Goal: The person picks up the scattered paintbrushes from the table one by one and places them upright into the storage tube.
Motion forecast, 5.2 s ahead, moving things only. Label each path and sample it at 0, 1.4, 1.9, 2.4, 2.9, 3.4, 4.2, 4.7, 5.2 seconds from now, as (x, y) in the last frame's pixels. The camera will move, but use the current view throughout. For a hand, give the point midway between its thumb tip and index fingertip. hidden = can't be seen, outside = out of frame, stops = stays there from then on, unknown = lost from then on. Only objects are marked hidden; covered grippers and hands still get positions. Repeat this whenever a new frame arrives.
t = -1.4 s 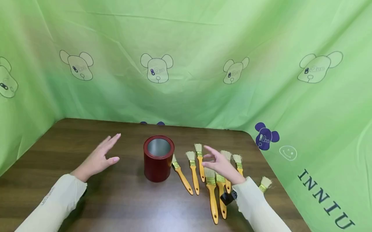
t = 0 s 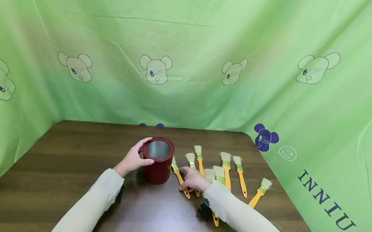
narrow yellow-handled paintbrush: (180, 177) (184, 153) (190, 138) (192, 134) (181, 120) (169, 121) (161, 130) (159, 156) (159, 156)
right hand: (189, 179) (194, 160) (197, 146) (197, 142) (185, 129) (175, 127) (171, 135) (184, 133) (207, 161)

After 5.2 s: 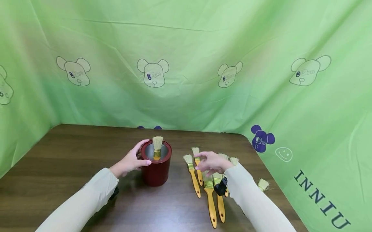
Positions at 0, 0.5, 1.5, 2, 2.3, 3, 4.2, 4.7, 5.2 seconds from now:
narrow yellow-handled paintbrush: (192, 175) (192, 175) (192, 177) (190, 176) (188, 176) (189, 158) (172, 126) (156, 129) (151, 133)
right hand: (205, 162) (204, 173) (202, 176) (200, 181) (200, 182) (201, 165) (177, 135) (164, 136) (161, 142)

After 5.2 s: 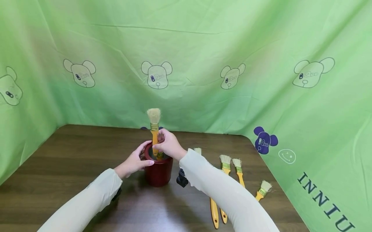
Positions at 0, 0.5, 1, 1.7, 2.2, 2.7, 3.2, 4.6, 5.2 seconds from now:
narrow yellow-handled paintbrush: (155, 134) (163, 157) stops
narrow yellow-handled paintbrush: (200, 165) (200, 165) (200, 165) (200, 165) (199, 165) (194, 162) (194, 163) (193, 127) (175, 123)
right hand: (164, 143) (180, 137) (213, 157) (213, 167) (210, 169) (203, 166) (205, 169) (201, 135) (182, 132)

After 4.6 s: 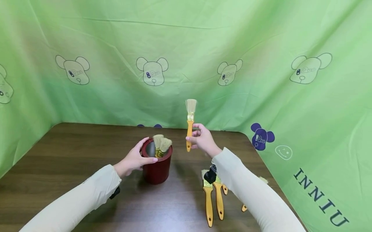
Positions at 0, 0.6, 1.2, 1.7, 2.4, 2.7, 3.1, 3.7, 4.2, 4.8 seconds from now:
narrow yellow-handled paintbrush: (190, 125) (172, 120) (150, 130) (152, 153) stops
wide yellow-handled paintbrush: (208, 197) (208, 197) (208, 197) (208, 197) (208, 197) (208, 197) (208, 197) (204, 194) (201, 191) (200, 158)
right hand: (198, 133) (179, 129) (159, 137) (162, 135) (224, 173) (223, 185) (221, 194) (217, 191) (213, 198) (210, 164)

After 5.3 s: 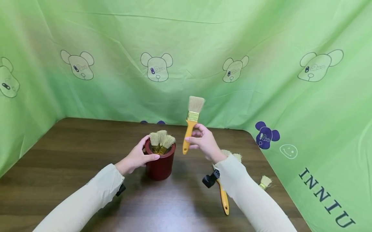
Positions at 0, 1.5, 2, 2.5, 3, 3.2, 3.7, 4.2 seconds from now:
wide yellow-handled paintbrush: (191, 125) (165, 150) stops
right hand: (198, 133) (180, 124) (228, 150) (240, 169) (239, 170) (239, 171) (238, 172) (238, 176)

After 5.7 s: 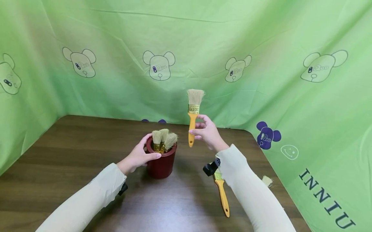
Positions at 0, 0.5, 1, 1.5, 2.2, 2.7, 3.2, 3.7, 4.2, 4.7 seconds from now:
wide yellow-handled paintbrush: (193, 117) (177, 107) (161, 107) (160, 124) (161, 149) stops
right hand: (202, 124) (184, 117) (168, 117) (168, 131) (174, 125) (211, 147) (233, 169) (233, 188) (233, 194) (230, 195)

